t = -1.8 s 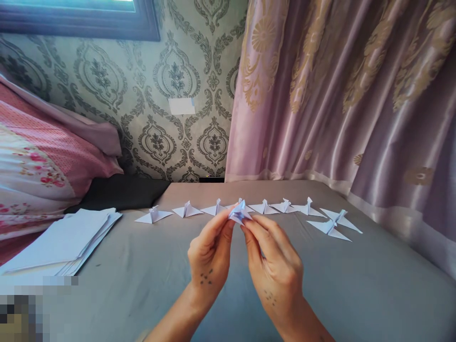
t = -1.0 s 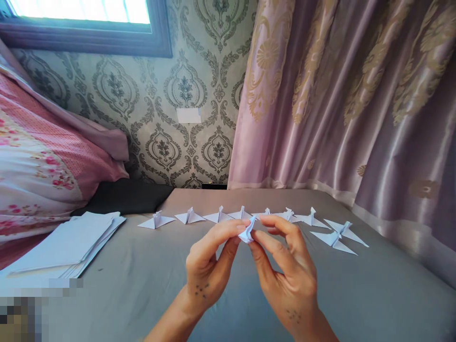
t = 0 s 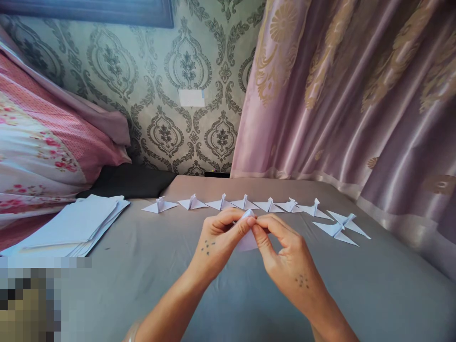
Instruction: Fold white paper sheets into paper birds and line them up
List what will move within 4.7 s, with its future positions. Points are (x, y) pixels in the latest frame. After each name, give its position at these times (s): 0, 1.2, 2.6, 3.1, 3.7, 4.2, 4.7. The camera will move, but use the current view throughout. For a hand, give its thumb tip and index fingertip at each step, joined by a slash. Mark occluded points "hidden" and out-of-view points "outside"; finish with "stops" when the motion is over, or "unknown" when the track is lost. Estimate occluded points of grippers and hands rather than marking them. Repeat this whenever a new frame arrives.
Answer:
partly folded white paper bird: (247, 232) (258, 248) (256, 228) (256, 228) (253, 224) (251, 233) (259, 235)
left hand: (254, 219)/(259, 226) (266, 235)/(275, 240) (262, 228)/(263, 229) (262, 230)/(262, 234) (255, 229)/(256, 231) (261, 227)/(258, 239) (265, 230)/(263, 239)
right hand: (254, 229)/(246, 230) (266, 224)/(263, 219) (262, 229)/(268, 231) (266, 228)/(269, 228) (268, 230)/(265, 231) (259, 227)/(255, 212) (265, 212)/(258, 222)

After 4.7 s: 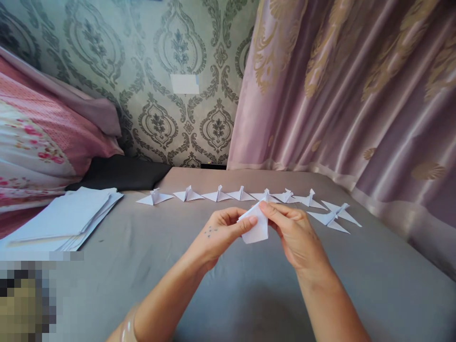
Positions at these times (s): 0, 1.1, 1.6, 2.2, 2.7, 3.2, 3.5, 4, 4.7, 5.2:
partly folded white paper bird: (254, 224) (243, 206) (235, 210) (246, 210) (246, 212) (247, 214) (248, 218) (250, 220) (250, 223) (248, 225)
left hand: (260, 219)/(259, 229) (244, 207)/(238, 222) (236, 206)/(233, 216) (243, 207)/(241, 204) (246, 209)/(248, 208) (248, 210)/(247, 211) (247, 210)/(248, 210) (250, 212)/(253, 213) (248, 213)/(250, 213) (244, 209)/(238, 215)
right hand: (261, 202)/(253, 212) (249, 207)/(246, 217) (245, 216)/(234, 208) (256, 210)/(259, 204) (254, 212)/(254, 210) (254, 213)/(252, 210) (254, 215)/(250, 212) (258, 215)/(254, 215) (256, 215)/(253, 215) (251, 218)/(253, 208)

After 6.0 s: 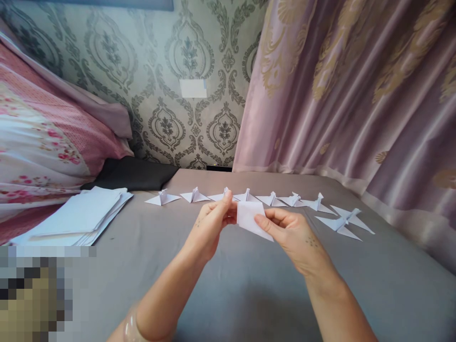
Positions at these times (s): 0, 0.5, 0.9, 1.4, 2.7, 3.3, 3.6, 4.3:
partly folded white paper bird: (252, 219) (246, 213) (252, 217) (253, 259) stops
left hand: (234, 193)/(249, 212) (241, 202)/(243, 210) (245, 217)/(243, 221) (260, 279)/(254, 283) (242, 266)/(244, 260) (242, 255)/(239, 261) (242, 261)/(241, 261) (239, 261)/(241, 266)
right hand: (255, 216)/(250, 217) (255, 217)/(251, 221) (273, 208)/(267, 218) (268, 256)/(266, 259) (259, 265)/(253, 251) (258, 261)/(256, 261) (258, 262)/(258, 261) (262, 266)/(261, 272)

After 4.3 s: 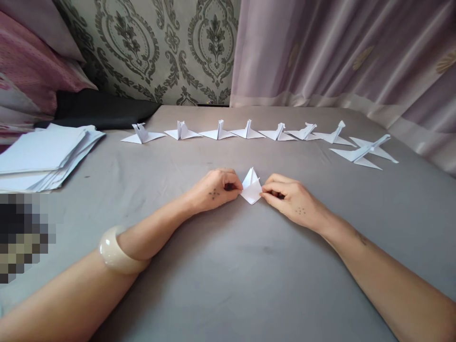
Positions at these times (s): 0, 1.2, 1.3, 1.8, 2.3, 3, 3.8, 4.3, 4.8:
partly folded white paper bird: (252, 187) (251, 190) (252, 189) (253, 189) (262, 188) (248, 201) stops
left hand: (238, 191)/(241, 196) (251, 192)/(240, 185) (250, 193)/(240, 183) (249, 195)/(242, 189) (257, 187)/(254, 189) (231, 201)/(243, 200) (241, 212)/(241, 197) (241, 203)/(241, 197) (237, 193)/(237, 198)
right hand: (266, 194)/(264, 200) (254, 192)/(266, 197) (254, 191)/(265, 190) (268, 192)/(262, 187) (268, 189)/(263, 185) (275, 203)/(255, 199) (259, 207)/(255, 204) (264, 202)/(259, 207) (263, 200)/(261, 210)

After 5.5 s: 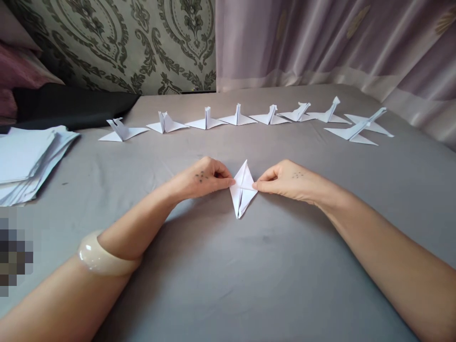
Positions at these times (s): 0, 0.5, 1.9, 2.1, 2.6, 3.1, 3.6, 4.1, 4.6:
partly folded white paper bird: (243, 189) (242, 190) (244, 191) (244, 191) (244, 188) (256, 164) (258, 173) (255, 183) (262, 196)
left hand: (235, 182)/(230, 187) (234, 183)/(228, 185) (240, 197)/(245, 189) (241, 198)/(247, 188) (238, 182)/(235, 179) (243, 181)/(249, 180) (252, 181)/(246, 171) (252, 183)/(253, 183) (260, 198)/(266, 177)
right hand: (255, 187)/(262, 192) (255, 188)/(261, 196) (276, 207)/(256, 205) (277, 208)/(261, 210) (274, 188)/(264, 188) (269, 179)/(262, 170) (276, 174)/(263, 175) (272, 179)/(257, 181) (272, 186)/(265, 193)

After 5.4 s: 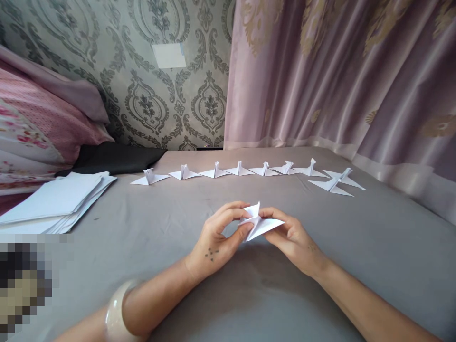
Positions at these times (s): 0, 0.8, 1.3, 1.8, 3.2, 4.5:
partly folded white paper bird: (258, 223) (257, 232) (256, 230) (257, 228) (248, 216) (255, 228)
left hand: (249, 227)/(251, 221) (249, 230)/(257, 227) (249, 228)/(256, 225) (251, 223)/(244, 227) (241, 225)/(249, 221) (252, 226)/(256, 227)
right hand: (261, 230)/(254, 221) (273, 229)/(262, 228) (266, 224)/(267, 231) (265, 220)/(272, 225) (270, 233)/(260, 228) (273, 227)/(266, 227)

